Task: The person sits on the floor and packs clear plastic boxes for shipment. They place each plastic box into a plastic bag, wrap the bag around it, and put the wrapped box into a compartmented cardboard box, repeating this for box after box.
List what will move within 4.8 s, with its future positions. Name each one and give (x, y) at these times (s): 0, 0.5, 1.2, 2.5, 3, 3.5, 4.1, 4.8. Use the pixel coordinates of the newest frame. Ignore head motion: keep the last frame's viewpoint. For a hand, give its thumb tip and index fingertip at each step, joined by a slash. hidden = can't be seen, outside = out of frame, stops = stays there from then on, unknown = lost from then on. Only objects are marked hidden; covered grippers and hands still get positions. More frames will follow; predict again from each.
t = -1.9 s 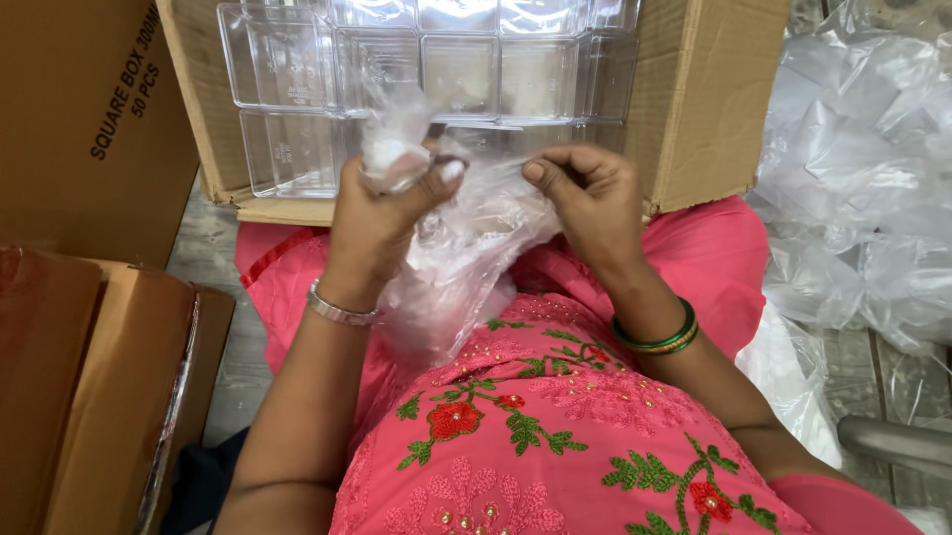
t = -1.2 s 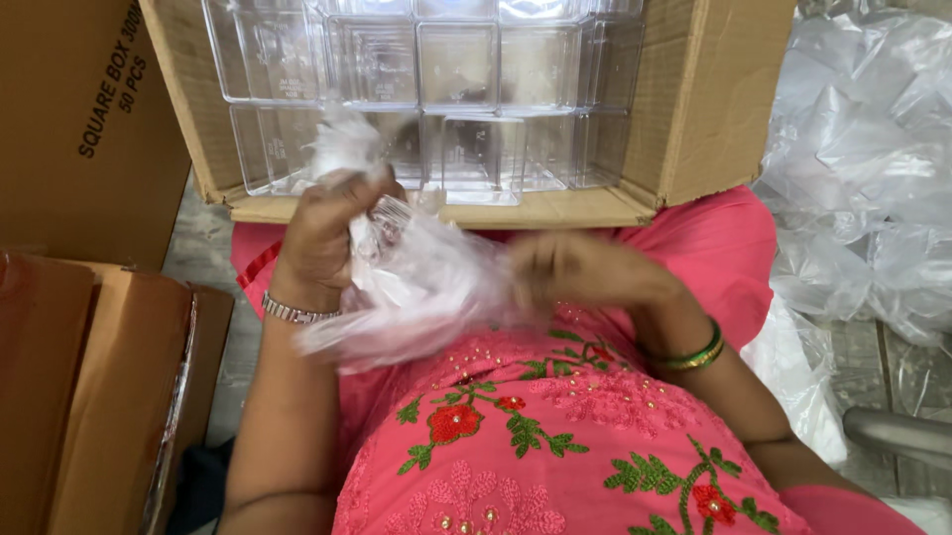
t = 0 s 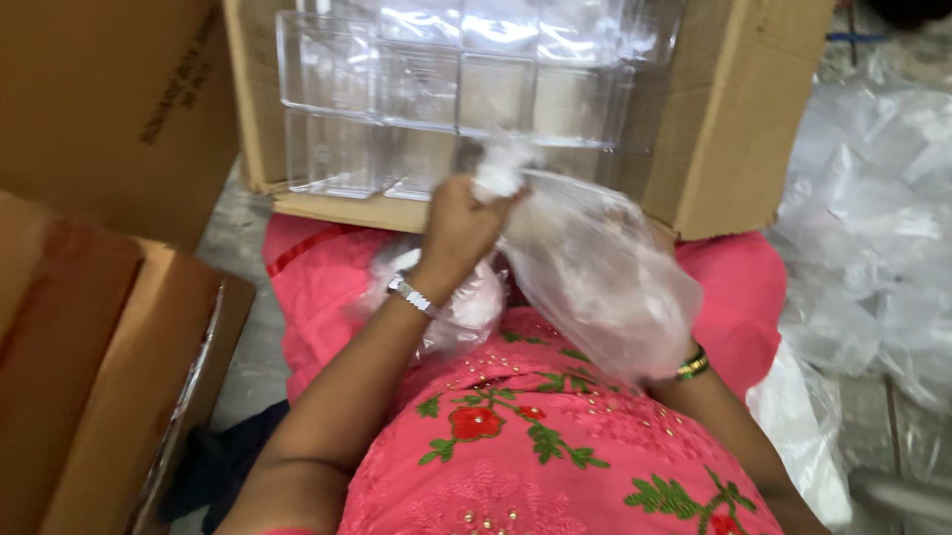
bunch of thin plastic bags: (454, 282) (466, 261) (456, 255) (358, 240) (418, 235) (471, 263) (482, 271) (445, 295)
thin clear plastic bag: (595, 275) (862, 232) (868, 225) hidden hidden hidden hidden hidden
clear square plastic box: (573, 253) (876, 238) hidden hidden hidden hidden hidden hidden
clear square plastic box: (330, 62) (330, 62) (330, 62) (349, 64) (515, 117) (504, 167) stops
left hand: (529, 199)/(528, 204) (513, 197)/(502, 188) (466, 163)/(470, 120) (320, 179)/(314, 163) (410, 174)/(404, 141) (515, 187)/(508, 174) (524, 191)/(522, 173) (480, 275)/(483, 230)
right hand: (580, 275)/(563, 245) (865, 256)/(902, 243) (881, 217)/(934, 188) (385, 46)/outside (525, 156)/(540, 116) (559, 185)/(568, 167) (588, 168)/(586, 176) (615, 173)/(618, 162)

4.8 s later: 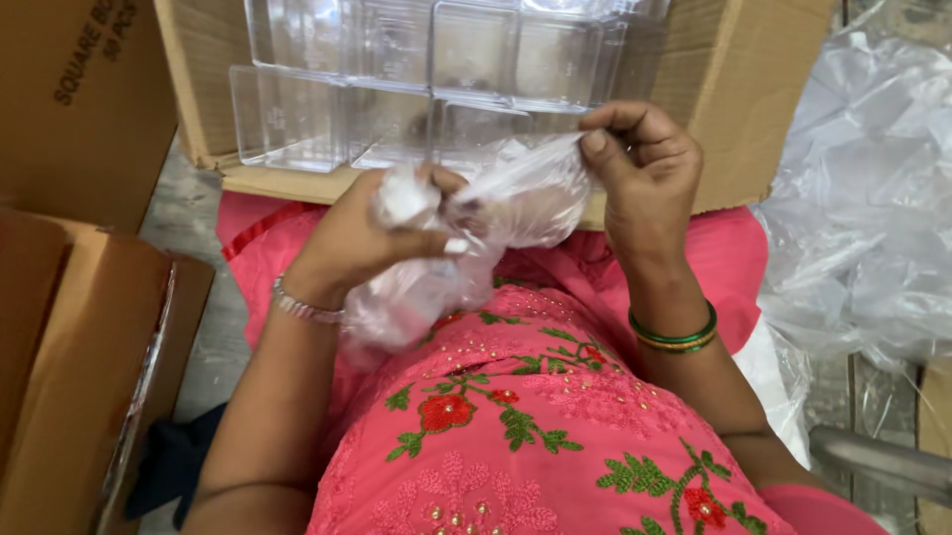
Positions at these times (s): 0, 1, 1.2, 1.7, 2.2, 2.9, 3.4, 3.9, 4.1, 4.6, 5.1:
bunch of thin plastic bags: (416, 275) (446, 245) (450, 252) (418, 230) (418, 228) (451, 260) (444, 269) (359, 261) (296, 253) (328, 211) (296, 255)
clear square plastic box: (482, 137) (482, 137) (482, 137) (485, 142) (487, 146) (587, 259) (855, 230) hidden hidden hidden hidden
thin clear plastic bag: (528, 190) (505, 212) (519, 227) (512, 198) (515, 201) (596, 275) (852, 223) (859, 163) hidden hidden hidden
clear square plastic box: (286, 116) (286, 116) (286, 116) (286, 116) (286, 116) (286, 116) (286, 116) (286, 116) (286, 116) (349, 118) (385, 127)
left hand: (452, 252)/(454, 203) (483, 149)/(478, 145) (483, 173)/(488, 165) (451, 119)/(442, 124) (441, 107)/(434, 133) (528, 172)/(522, 176) (493, 235)/(482, 196) (269, 182)/(296, 171) (122, 173)/(191, 160) (165, 129)/(243, 118) (203, 153)/(198, 164)
right hand: (592, 137)/(596, 125) (530, 157)/(530, 160) (587, 114)/(568, 137) (573, 131)/(597, 126) (514, 140)/(515, 135) (586, 252)/(539, 228) (885, 243)/(914, 254) (866, 146)/(908, 148) (529, 91)/(537, 60) (383, 98)/(371, 49) (409, 104)/(407, 51)

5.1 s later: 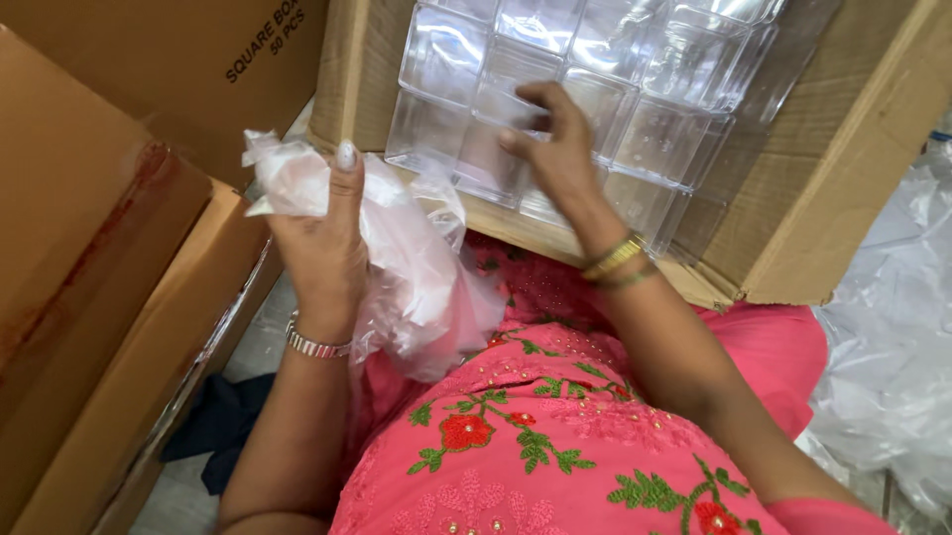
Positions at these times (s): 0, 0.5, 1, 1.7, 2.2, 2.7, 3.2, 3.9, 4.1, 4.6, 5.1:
bunch of thin plastic bags: (399, 253) (545, 197) (541, 233) (530, 263) (533, 270) (509, 241) (512, 264) (532, 279) (515, 288) (557, 254) (551, 259)
clear square plastic box: (494, 160) hidden hidden (627, 199) (627, 199) (627, 199) (633, 211) (871, 324) (890, 337) hidden hidden
thin clear plastic bag: hidden hidden hidden (568, 249) (578, 253) (585, 203) (581, 171) (781, 299) (866, 330) (938, 298) hidden
left hand: (355, 153)/(342, 159) (560, 104)/(555, 117) (567, 154)/(581, 144) (567, 199)/(558, 187) (561, 195)/(564, 203) (539, 181)/(531, 185) (549, 161)/(552, 162) (594, 255)/(579, 234) (563, 264)/(559, 234) (513, 168)/(560, 153) (558, 215)/(562, 184)
right hand: (505, 143)/(514, 99) (530, 268)/(555, 191) (539, 271)/(549, 220) (620, 208)/(616, 203) (641, 211)/(619, 221) (656, 205)/(673, 187) (633, 193)/(631, 172) (792, 321)/(845, 298) (873, 347)/(929, 360) (942, 278)/outside (618, 202)/(616, 185)

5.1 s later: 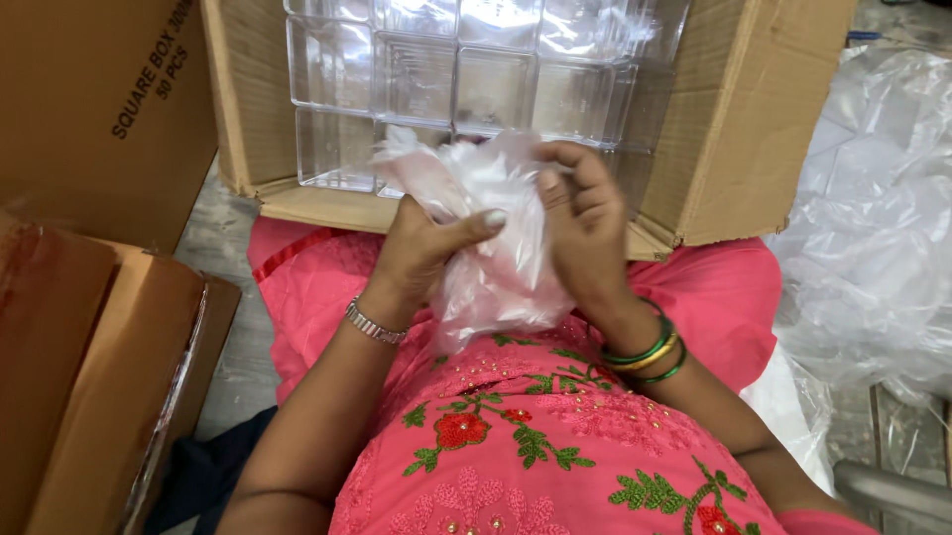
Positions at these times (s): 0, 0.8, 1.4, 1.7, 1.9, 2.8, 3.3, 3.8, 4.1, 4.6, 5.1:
bunch of thin plastic bags: (488, 245) (494, 238) (480, 206) (399, 149) (317, 68) outside outside outside outside outside outside
thin clear plastic bag: hidden (534, 228) (561, 160) (445, 85) hidden hidden hidden hidden hidden hidden hidden
left hand: (483, 200)/(483, 167) (507, 168)/(503, 161) (514, 96)/(517, 96) (399, 8)/(396, 19) outside outside outside outside outside outside unknown
right hand: (540, 174)/(535, 156) (573, 176)/(562, 180) (653, 79)/(637, 95) outside outside outside outside outside outside outside outside

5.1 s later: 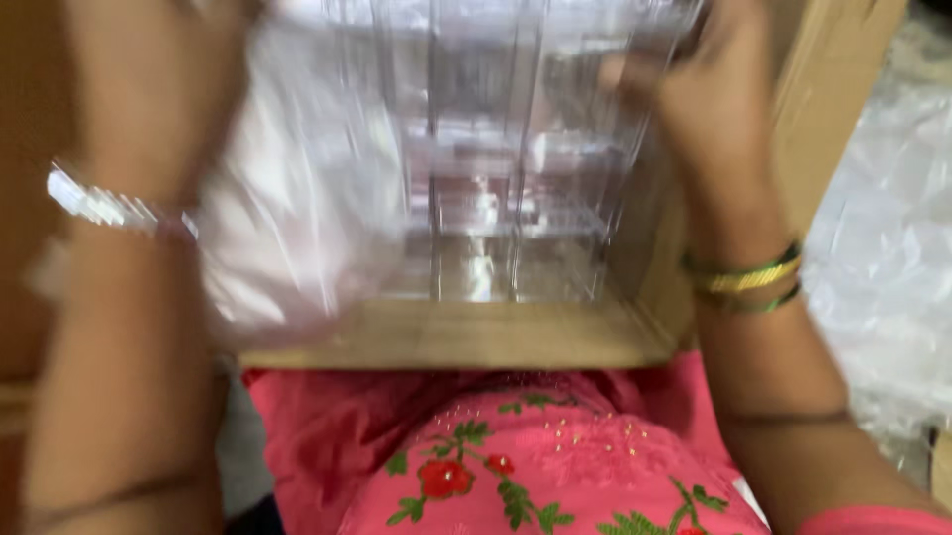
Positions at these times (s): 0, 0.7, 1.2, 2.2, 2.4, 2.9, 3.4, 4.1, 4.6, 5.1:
bunch of thin plastic bags: (293, 40) (360, 345) (525, 402) (486, 317) (470, 292) (486, 306) (483, 381) (502, 363) (503, 366) (513, 373)
block of clear plastic boxes: (476, 82) (471, 242) (425, 260) stops
thin clear plastic bag: hidden hidden (595, 465) (576, 198) (546, 116) (558, 226) (627, 428) (882, 381) (877, 344) (877, 344)
clear square plastic box: outside (570, 184) (570, 201) (570, 201) (556, 172) (605, 196) (634, 343) (841, 320) (826, 281) hidden
clear square plastic box: outside (474, 183) (479, 192) stops
right hand: (613, 65)/outside (556, 247)/(630, 180) (632, 345)/(645, 315) (676, 154)/(691, 131) (596, 130)/(607, 81) (699, 209)/(715, 163) (692, 313)/(666, 263) (863, 343)/(875, 337) (825, 298)/(871, 324) (577, 315)/(573, 293)

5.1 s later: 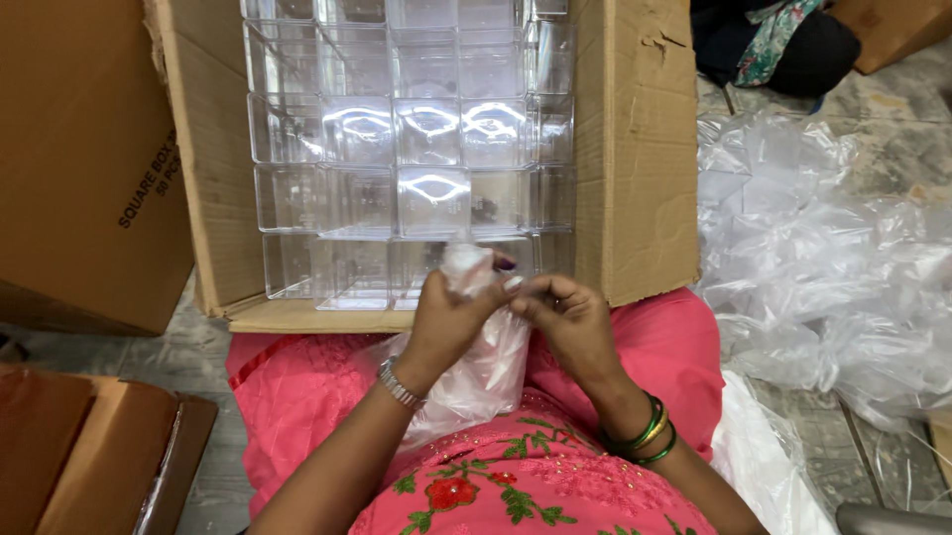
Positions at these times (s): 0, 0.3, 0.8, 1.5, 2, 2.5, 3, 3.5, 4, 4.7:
bunch of thin plastic bags: (473, 357) (466, 354) (467, 349) (451, 364) (398, 321) (406, 322) (430, 371) (441, 381) (459, 361) (437, 349)
thin clear plastic bag: (503, 320) (499, 325) (512, 312) (461, 279) (407, 178) (438, 225) (532, 302) (576, 344) (759, 295) (774, 247)
clear square plastic box: (434, 202) (434, 202) (434, 202) (434, 202) (432, 205) (461, 194) (546, 301) (580, 359) (769, 302) (779, 253)
left hand: (509, 285)/(496, 264) (499, 292)/(488, 278) (492, 286)/(486, 276) (455, 297)/(460, 263) (406, 197)/(380, 200) (424, 225)/(421, 214) (486, 253)/(487, 247) (534, 309)/(536, 306) (516, 304)/(507, 273) (456, 259)/(434, 241)
right hand: (524, 303)/(520, 286) (534, 294)/(535, 279) (551, 287)/(540, 297) (616, 256)/(610, 266) (471, 183)/(457, 155) (508, 195)/(501, 161) (547, 268)/(518, 250) (555, 343)/(526, 319) (787, 308)/(801, 295) (755, 258)/(776, 246)

